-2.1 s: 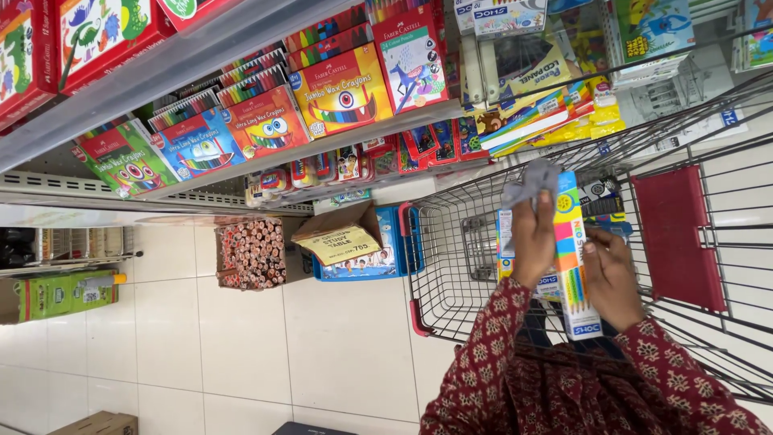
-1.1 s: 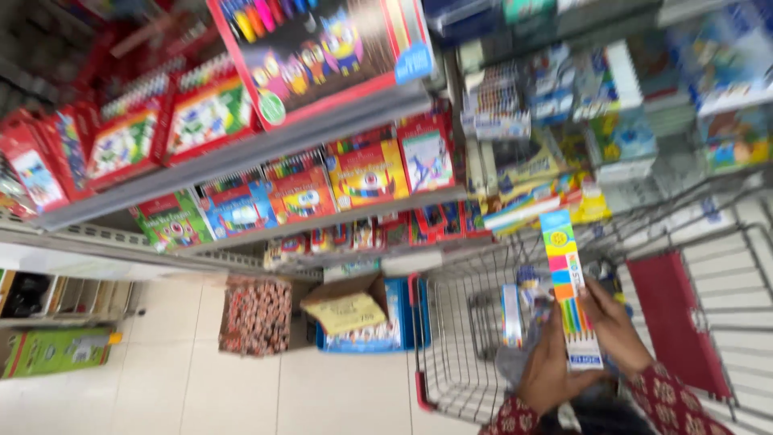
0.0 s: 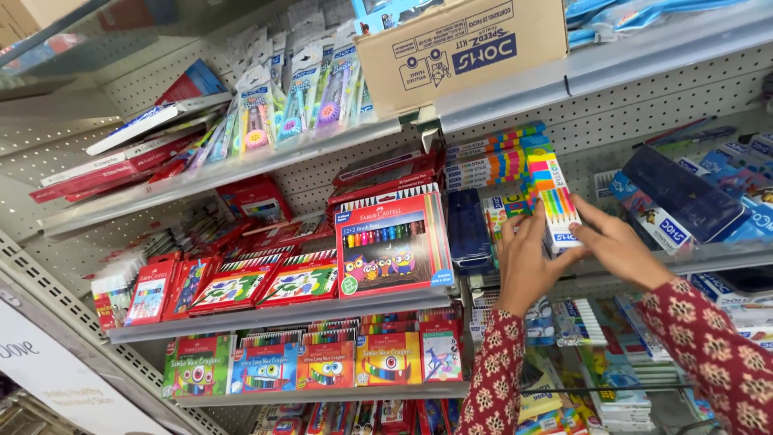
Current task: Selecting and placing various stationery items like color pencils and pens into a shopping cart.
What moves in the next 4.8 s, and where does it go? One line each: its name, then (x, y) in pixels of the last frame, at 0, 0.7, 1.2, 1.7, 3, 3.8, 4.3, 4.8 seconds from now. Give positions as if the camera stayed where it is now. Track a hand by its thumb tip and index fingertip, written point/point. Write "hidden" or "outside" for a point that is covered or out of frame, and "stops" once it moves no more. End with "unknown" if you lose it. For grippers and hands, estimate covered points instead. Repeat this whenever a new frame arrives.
left hand: (588, 255)/(539, 201) (581, 243)/(539, 213) (578, 243)/(538, 214) (580, 244)/(540, 215) outside outside outside outside
right hand: (573, 228)/(574, 196) (565, 219)/(561, 205) (566, 216)/(567, 200) (569, 216)/(571, 199) outside outside outside outside

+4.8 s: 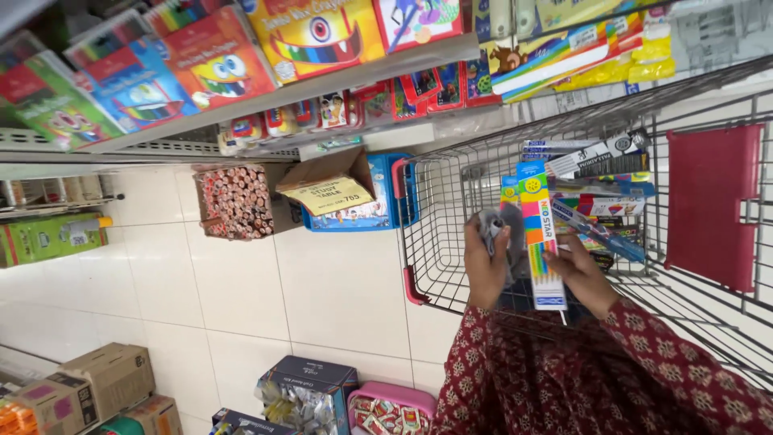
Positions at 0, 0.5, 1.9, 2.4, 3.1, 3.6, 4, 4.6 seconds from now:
grey cloth: (504, 236) (503, 189) (556, 212) (535, 230) (550, 250) stops
DOMS Neostar multicolour pencil box: (540, 236) (558, 262) (573, 229) (559, 227) (584, 194) outside hidden hidden
left hand: (508, 231)/(494, 217) (508, 189)/(499, 182) (561, 215)/(543, 200) (534, 196)/(560, 191) (600, 268)/(572, 207) (642, 187)/(630, 63) unknown
right hand: (548, 256)/(545, 244) (577, 271)/(566, 245) (610, 245)/(589, 231) (588, 252)/(576, 237) (613, 231)/(619, 193) (644, 176)/(760, 68) unknown

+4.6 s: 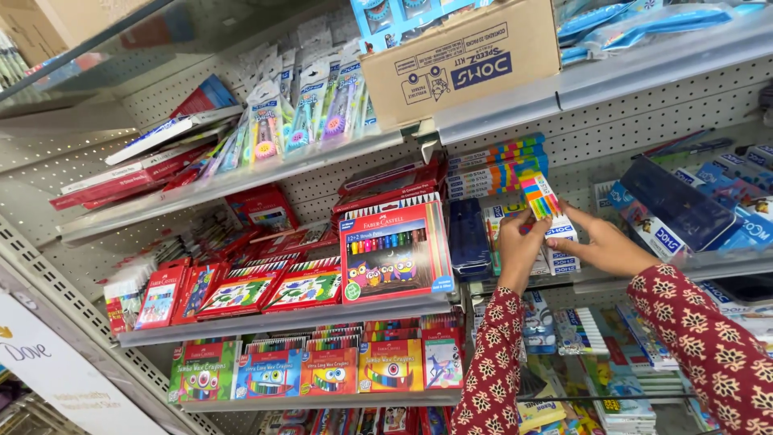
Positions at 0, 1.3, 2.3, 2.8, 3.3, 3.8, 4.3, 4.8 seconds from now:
left hand: (548, 220)/(536, 209) outside outside outside outside outside outside outside
right hand: (552, 244)/(556, 199) outside outside outside outside outside outside outside

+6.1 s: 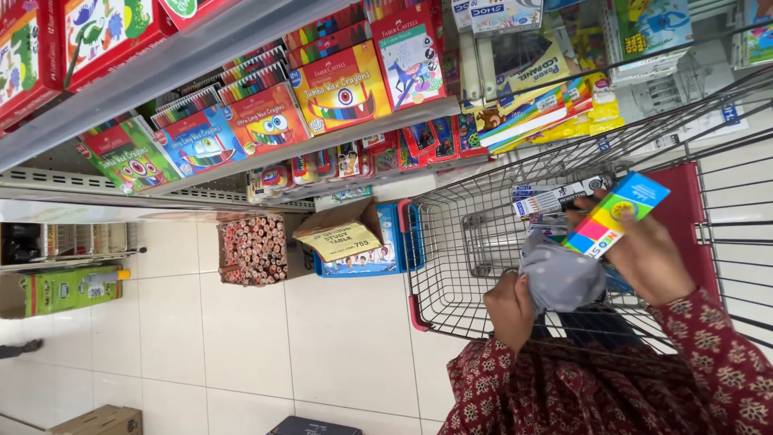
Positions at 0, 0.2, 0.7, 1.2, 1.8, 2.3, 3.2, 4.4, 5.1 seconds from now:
grey cloth: (560, 275) (549, 258) (541, 275) (562, 223) (558, 207) (558, 263) hidden hidden hidden
DOMS Neostar multicolour pencil box: (608, 224) (625, 214) (677, 192) (585, 251) (581, 285) (613, 204) (636, 35) outside outside
left hand: (522, 276)/(525, 285) (538, 273)/(524, 287) (518, 275)/(513, 281) (614, 253)/(614, 213) (557, 207)/(549, 191) (595, 299)/(596, 267) (566, 170)/(578, 125) outside outside
right hand: (645, 208)/(599, 199) (609, 228)/(604, 216) (689, 204)/(664, 169) (614, 241)/(589, 225) (585, 257)/(561, 259) (642, 199)/(602, 196) (594, 218)/(684, 82) outside outside

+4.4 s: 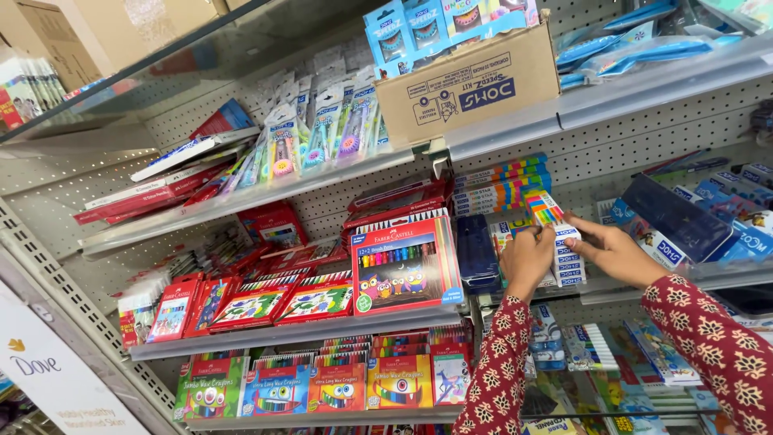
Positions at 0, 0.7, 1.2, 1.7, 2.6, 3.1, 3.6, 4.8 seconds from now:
DOMS Neostar multicolour pencil box: (552, 215) (552, 213) (551, 213) (550, 215) (551, 216) (552, 218) (549, 186) hidden
left hand: (549, 225)/(545, 232) (540, 213)/(558, 218) (541, 216)/(535, 217) (525, 209)/(551, 211) (530, 213)/(551, 217) (525, 212)/(555, 214) (565, 373)/(562, 349) outside
right hand: (569, 244)/(565, 216) (571, 215)/(551, 224) (566, 222)/(550, 232) (566, 215)/(550, 223) (564, 224)/(552, 233) (565, 218)/(552, 232) (601, 379)/(604, 372) outside

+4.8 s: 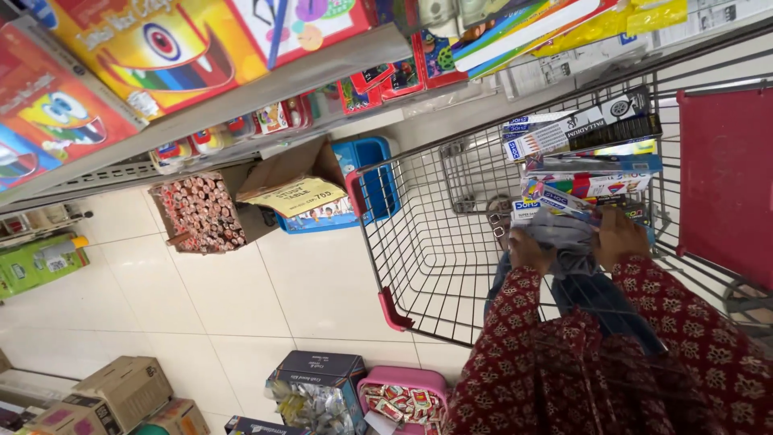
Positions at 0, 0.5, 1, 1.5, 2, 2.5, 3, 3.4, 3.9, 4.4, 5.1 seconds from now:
grey cloth: (564, 239) (528, 238) (532, 215) (507, 254) (494, 274) (483, 244) (570, 282) (558, 260) (554, 255) (517, 217) (558, 323)
DOMS Zoom blue and white pencil box: (572, 208) (561, 195) (554, 243) (557, 257) (568, 249) (575, 236) (577, 171) (578, 157) (568, 216) (564, 209) (605, 157)
left hand: (556, 247)/(521, 232) (499, 228)/(501, 226) (509, 221)/(494, 212) (483, 211)/(498, 218) (526, 274)/(495, 250) (510, 246)/(484, 217) (616, 340)/(629, 310) (567, 297)/(584, 298) (560, 266)/(539, 202) (543, 214)/(516, 159) (572, 265)/(559, 196)
right hand: (594, 234)/(602, 207) (581, 230)/(588, 201) (573, 269)/(581, 234) (574, 287)/(581, 248) (579, 282)/(593, 240) (585, 259)/(573, 219) (606, 207)/(579, 175) (615, 193)/(570, 191) (582, 245)/(582, 178) (581, 227)/(570, 182) (610, 198)/(647, 121)

